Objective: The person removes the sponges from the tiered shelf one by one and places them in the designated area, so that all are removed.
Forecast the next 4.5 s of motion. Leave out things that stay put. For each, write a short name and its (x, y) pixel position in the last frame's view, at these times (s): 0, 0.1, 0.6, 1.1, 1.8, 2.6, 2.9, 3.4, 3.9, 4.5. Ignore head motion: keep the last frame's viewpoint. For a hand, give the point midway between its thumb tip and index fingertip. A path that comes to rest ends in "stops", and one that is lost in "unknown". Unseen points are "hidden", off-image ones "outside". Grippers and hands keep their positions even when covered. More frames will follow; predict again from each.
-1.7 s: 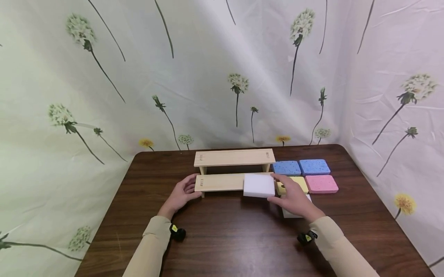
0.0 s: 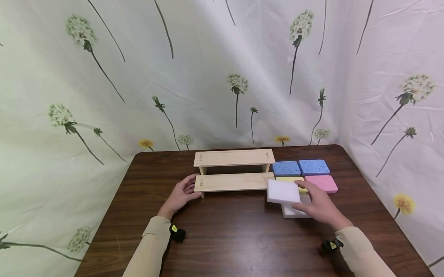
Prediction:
white rectangular sponge: (283, 192) (284, 192) (290, 192) (303, 193) (318, 195) (335, 198) (336, 200) (333, 206) (332, 205) (330, 204)
right hand: (284, 193) (285, 193) (292, 193) (303, 194) (318, 195) (335, 199) (337, 202) (334, 206) (333, 205) (330, 205)

